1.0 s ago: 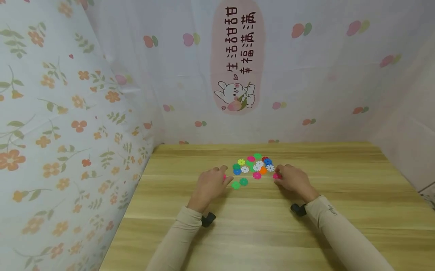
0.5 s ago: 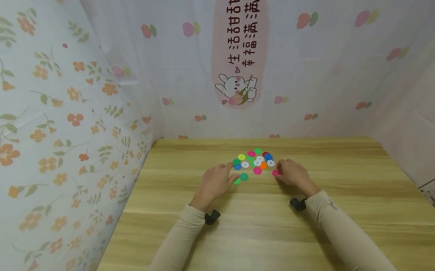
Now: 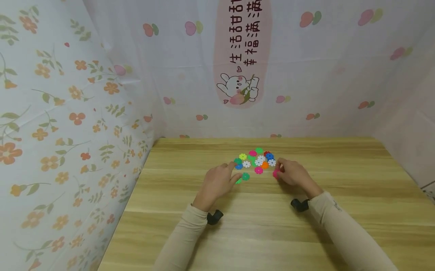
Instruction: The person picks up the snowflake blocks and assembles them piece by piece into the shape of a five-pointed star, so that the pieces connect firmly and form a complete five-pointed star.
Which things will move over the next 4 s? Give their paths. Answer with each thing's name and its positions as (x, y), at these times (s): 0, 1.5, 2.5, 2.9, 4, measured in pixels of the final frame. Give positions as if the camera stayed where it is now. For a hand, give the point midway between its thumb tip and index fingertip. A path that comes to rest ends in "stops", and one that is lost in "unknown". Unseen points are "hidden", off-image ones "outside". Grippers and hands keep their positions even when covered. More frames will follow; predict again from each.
pink snowflake block: (277, 174) (248, 173) (245, 171) (248, 171) (251, 171)
white snowflake block: (272, 163) (272, 163) (268, 167) (261, 168) (258, 172)
left hand: (241, 171) (249, 178) (247, 176) (249, 174) (252, 175)
right hand: (279, 173) (277, 160) (274, 169) (267, 170) (265, 175)

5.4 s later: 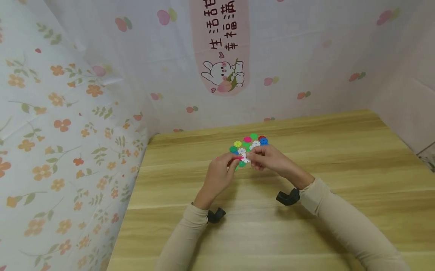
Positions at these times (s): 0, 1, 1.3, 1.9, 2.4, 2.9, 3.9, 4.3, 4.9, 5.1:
blue snowflake block: (264, 141) (263, 140) (263, 141) (256, 145) (258, 146) (259, 145) (244, 156) stops
right hand: (252, 159) (265, 140) (265, 142) (265, 147) (260, 146) (261, 147) (249, 157) stops

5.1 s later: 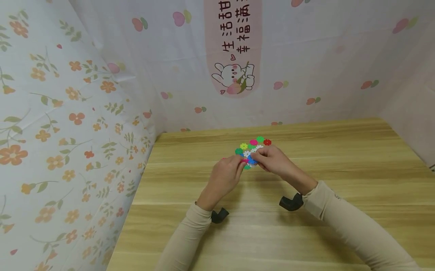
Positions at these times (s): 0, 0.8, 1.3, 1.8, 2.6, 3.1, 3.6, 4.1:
pink snowflake block: (245, 161) (244, 161) (247, 179) (247, 191) (242, 189) stops
white snowflake block: (250, 164) (248, 165) (252, 184) (253, 194) (249, 189) stops
blue snowflake block: (252, 160) (250, 162) (254, 179) (254, 190) (247, 183) stops
white snowflake block: (257, 151) (257, 151) (257, 151) (257, 151) (255, 153) (258, 155) (251, 166) (243, 178)
left hand: (248, 164) (247, 164) (248, 181) (246, 192) (241, 184) (240, 177) (240, 174) (246, 178)
right hand: (259, 160) (257, 161) (265, 150) (263, 149) (257, 153) (264, 160) (254, 168) (246, 179)

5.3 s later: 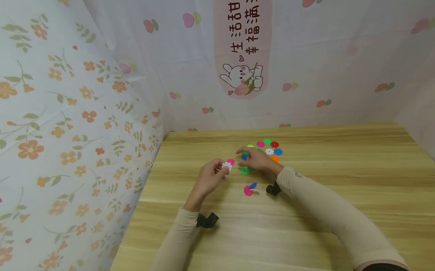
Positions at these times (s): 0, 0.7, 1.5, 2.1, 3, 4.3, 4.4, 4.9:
white snowflake block: (226, 167) (221, 164) (220, 164) (221, 165) (244, 167) (247, 169) (243, 167) (240, 167)
pink snowflake block: (230, 161) (230, 162) (232, 163) (235, 164) (254, 169) (255, 169) (250, 168) (247, 166)
left hand: (231, 169) (225, 166) (225, 166) (225, 166) (248, 171) (251, 172) (248, 172) (245, 171)
right hand: (239, 159) (233, 164) (233, 164) (237, 166) (257, 172) (269, 162) (277, 153) (282, 151)

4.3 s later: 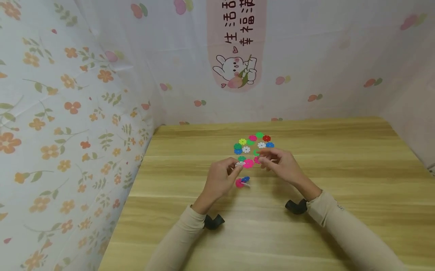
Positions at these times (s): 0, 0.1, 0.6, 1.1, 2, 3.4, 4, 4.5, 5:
white snowflake block: (241, 163) (237, 162) (234, 162) (232, 163) (237, 162) (243, 166) (243, 165) (234, 164) (237, 174)
pink snowflake block: (249, 163) (245, 162) (242, 160) (240, 161) (246, 162) (252, 171) (251, 169) (243, 167) (242, 176)
blue snowflake block: (270, 145) (270, 145) (270, 146) (269, 147) (263, 153) (253, 165) (251, 166) (242, 163) (242, 170)
left hand: (244, 167) (241, 166) (238, 166) (236, 166) (241, 166) (247, 169) (247, 169) (237, 170) (237, 174)
right hand: (262, 156) (270, 147) (274, 145) (272, 147) (266, 154) (256, 165) (254, 165) (259, 153) (269, 148)

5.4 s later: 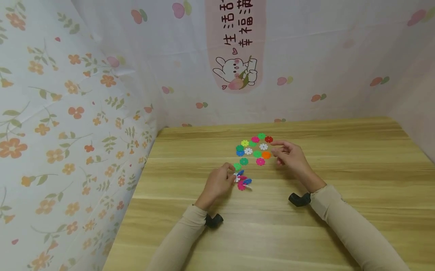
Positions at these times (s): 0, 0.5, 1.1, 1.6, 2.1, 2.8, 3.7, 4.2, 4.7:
orange snowflake block: (266, 155) (266, 155) (264, 157) (263, 163) (263, 163) (266, 165) (247, 174) (237, 173) (238, 174)
pink snowflake block: (261, 162) (261, 162) (261, 162) (261, 162) (261, 162) (261, 162) (261, 162) (261, 162) (251, 171)
left hand: (237, 174) (240, 170) (241, 171) (241, 171) (240, 172) (241, 172) (247, 175) (238, 174) (239, 174)
right hand: (274, 147) (271, 154) (270, 157) (271, 159) (267, 165) (269, 166) (249, 175) (258, 168) (258, 169)

